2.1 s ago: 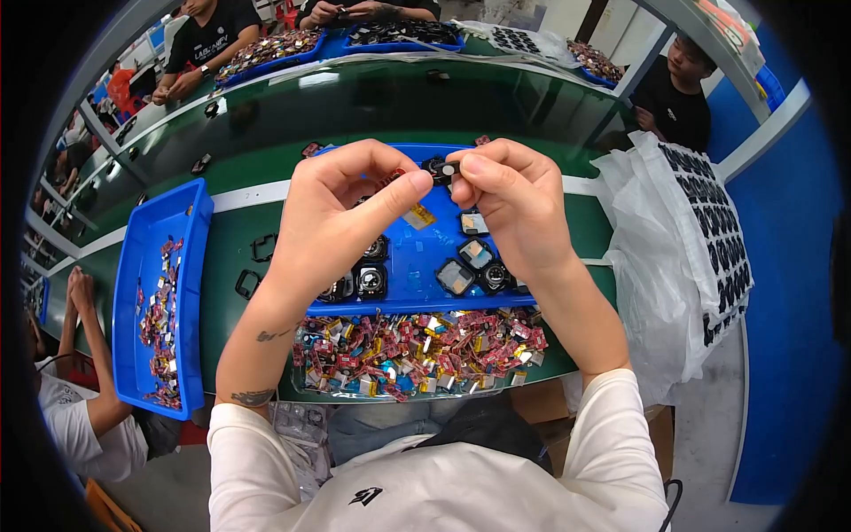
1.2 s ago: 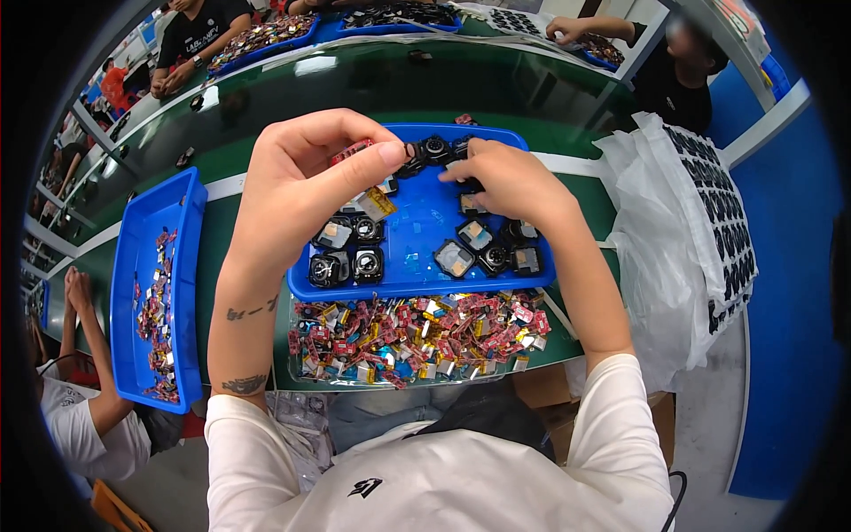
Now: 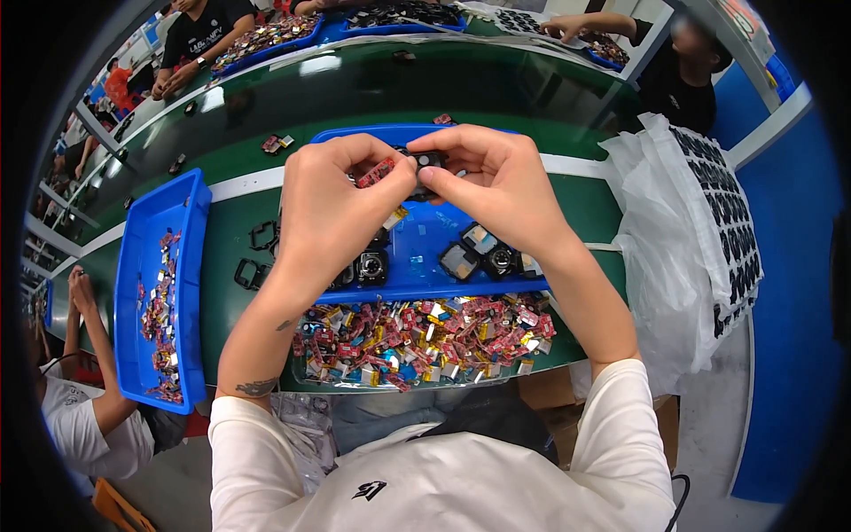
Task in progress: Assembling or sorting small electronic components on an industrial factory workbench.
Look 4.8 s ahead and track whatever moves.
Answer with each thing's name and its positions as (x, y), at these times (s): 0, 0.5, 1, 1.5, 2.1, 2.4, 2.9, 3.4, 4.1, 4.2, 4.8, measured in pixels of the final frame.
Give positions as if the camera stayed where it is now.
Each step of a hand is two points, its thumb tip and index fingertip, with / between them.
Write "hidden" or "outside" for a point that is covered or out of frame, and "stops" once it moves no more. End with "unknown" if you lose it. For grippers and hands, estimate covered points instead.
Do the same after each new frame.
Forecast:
red circuit board with battery: (376, 172) (410, 151) (446, 155) (438, 149) (537, 113) (554, 130) (509, 145) stops
black watch casing: (425, 173) (440, 155) (465, 150) (450, 149) (542, 110) (557, 127) (509, 145) stops
red circuit board with battery: hidden hidden hidden hidden hidden hidden hidden hidden (425, 170) (436, 172) (399, 154)
left hand: (407, 163)/(394, 168) (419, 151)/(413, 153) (438, 173)/(433, 177) (425, 156)/(411, 154) (361, 103)/(353, 114) (369, 100)/(363, 112) (381, 113)/(374, 142) (403, 139)/(389, 159) (417, 182)/(393, 173) (408, 178)/(412, 159) (389, 152)/(393, 135)
right hand: (428, 172)/(415, 149) (453, 143)/(445, 129) (461, 140)/(463, 126) (447, 149)/(459, 129) (540, 103)/(538, 100) (559, 118)/(565, 115) (473, 318)/(469, 297) (419, 318)/(416, 307) (444, 152)/(430, 142) (433, 133)/(413, 126) (409, 177)/(423, 151)

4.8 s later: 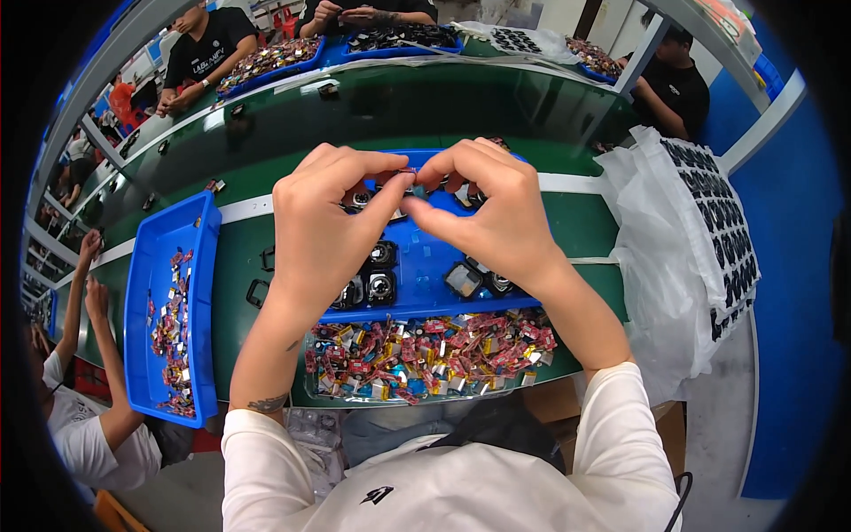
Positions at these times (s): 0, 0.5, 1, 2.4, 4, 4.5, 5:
red circuit board with battery: (403, 184) (381, 196) (391, 195) (373, 192) (431, 177) (428, 167) (414, 212)
black watch casing: (480, 259) (480, 259) (480, 259) (436, 214) (449, 175) (433, 167) (428, 218)
left hand: (394, 182)/(397, 166) (420, 193)/(416, 186) (425, 197)/(427, 198) (413, 184)/(412, 185) (425, 185)/(422, 186) (418, 170)/(410, 160) (393, 179)/(400, 170)
right hand: (413, 204)/(426, 179) (444, 179)/(441, 175) (451, 178)/(447, 200) (444, 200)/(433, 185) (449, 162)/(442, 144) (444, 165)/(437, 143) (441, 202)/(427, 195)

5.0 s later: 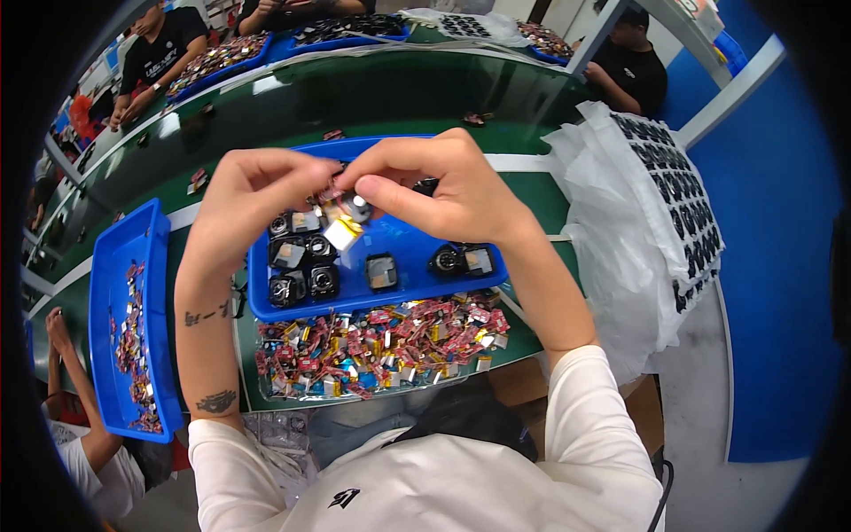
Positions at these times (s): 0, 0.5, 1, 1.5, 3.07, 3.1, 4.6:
red circuit board with battery: (332, 199) (384, 174) (439, 151) (493, 133) stops
black watch casing: (348, 205) (532, 116) (525, 106) (493, 133) stops
red circuit board with battery: hidden hidden hidden hidden (331, 178) (333, 179) (285, 178)
left hand: (320, 169)/(329, 159) (270, 120)/(277, 96) (301, 138)/(299, 136) (293, 155)/(316, 166) (330, 188)/(321, 189) (332, 185)/(323, 188) (331, 173)/(330, 170)
right hand: (368, 188)/(354, 182) (535, 116)/(565, 118) (520, 112)/(531, 114) (368, 343)/(365, 329) (373, 161)/(362, 151) (374, 159)/(362, 148) (367, 150)/(381, 143)

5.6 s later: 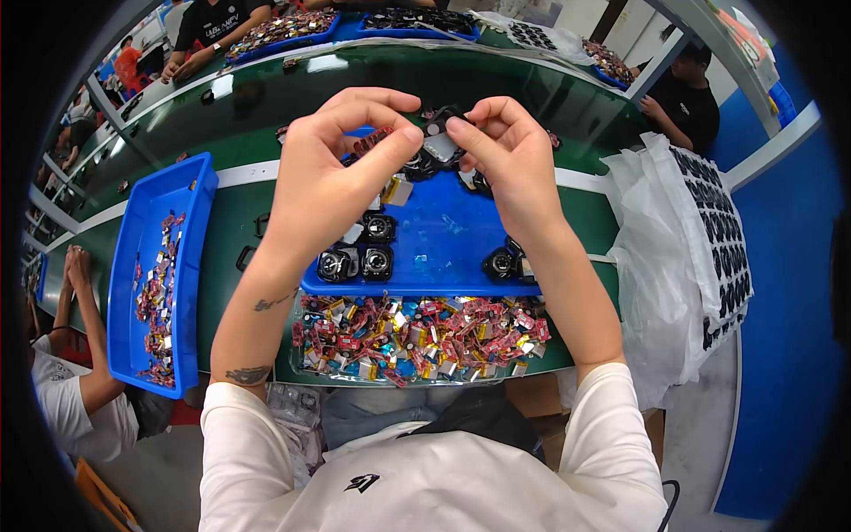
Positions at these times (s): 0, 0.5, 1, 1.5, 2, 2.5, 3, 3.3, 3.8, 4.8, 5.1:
red circuit board with battery: (370, 142) (375, 142) (381, 147) (425, 132) (439, 137) (438, 131) (430, 124) (424, 177) (474, 163) (574, 143) (574, 143)
black watch casing: (443, 137) (432, 147) (432, 152) (459, 141) (460, 139) (464, 137) (447, 135) (463, 165) (588, 130) (576, 145) (576, 145)
red circuit board with battery: hidden hidden hidden hidden hidden hidden hidden hidden hidden (393, 288) (417, 166)
left hand: (413, 131)/(412, 135) (407, 137)/(408, 137) (413, 137)/(414, 140) (422, 143)/(418, 134) (431, 152)/(422, 151) (433, 144)/(432, 147) (424, 128)/(418, 122) (418, 158)/(418, 156) (374, 111)/(371, 75) (403, 138)/(410, 119) (413, 172)/(409, 147)
right hand: (455, 122)/(463, 115) (435, 143)/(430, 116) (436, 138)/(435, 119) (470, 119)/(466, 98) (459, 124)/(456, 104) (460, 128)/(459, 107) (472, 122)/(453, 105) (470, 167)/(443, 157) (584, 135)/(590, 131) (405, 292)/(402, 283) (431, 174)/(427, 160)

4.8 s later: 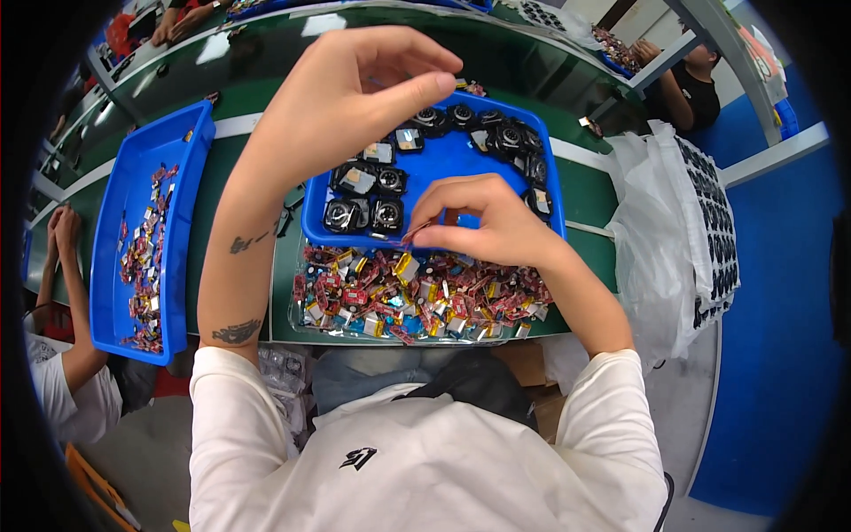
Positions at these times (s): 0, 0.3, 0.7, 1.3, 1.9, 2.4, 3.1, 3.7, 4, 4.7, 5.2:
red circuit board with battery: (411, 239) (455, 116) (475, 102) (455, 108) (428, 105) (429, 104) (414, 80) (389, 53) (404, 55) (404, 64) (408, 90)
black watch casing: hidden hidden hidden hidden hidden hidden hidden hidden (471, 128) (455, 92) (473, 92)
black watch casing: hidden hidden hidden hidden hidden hidden hidden (435, 167) (429, 215) stops
left hand: (447, 86)/(451, 71) (455, 120)/(449, 97) (452, 117)/(468, 95) (441, 100)/(446, 87) (462, 113)/(456, 116) (468, 111)/(463, 111) (446, 80)/(442, 85) (422, 52)/(415, 60) (442, 58)/(435, 66) (441, 64)/(437, 70) (458, 89)/(452, 90)
right hand: (424, 243)/(420, 235) (468, 125)/(466, 111) (501, 85)/(484, 76) (467, 131)/(487, 122) (496, 112)/(497, 101) (497, 103)/(512, 97) (487, 107)/(474, 95) (441, 165)/(425, 148) (488, 136)/(483, 119) (474, 108)/(469, 93) (492, 84)/(495, 75)

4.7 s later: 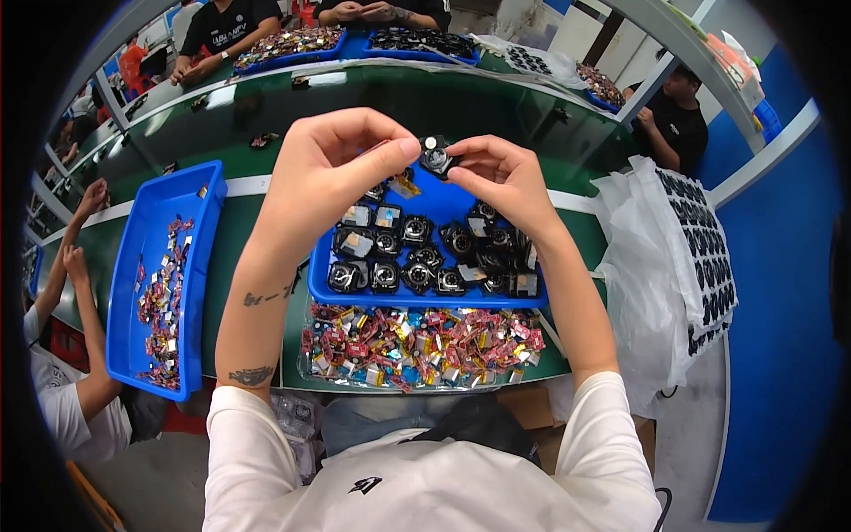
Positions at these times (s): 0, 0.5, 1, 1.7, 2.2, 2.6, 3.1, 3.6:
red circuit board with battery: (382, 148) (387, 171) (394, 174) (402, 175) (448, 163) (454, 169) (450, 159) (571, 167)
black watch casing: (437, 158) (452, 159) (443, 170) (449, 177) (469, 168) (472, 164) (454, 164) (573, 165)
left hand: (412, 146)/(411, 149) (430, 166)/(426, 166) (427, 166)/(422, 167) (433, 165)/(426, 169) (439, 170)/(430, 173) (451, 176)/(444, 173) (443, 166)/(410, 176) (408, 129)/(402, 135)
right hand: (456, 173)/(451, 158) (467, 151)/(470, 141) (453, 171)/(446, 147) (452, 172)/(451, 154) (470, 156)/(464, 140) (471, 160)/(464, 142) (465, 163)/(458, 147) (572, 157)/(572, 161)

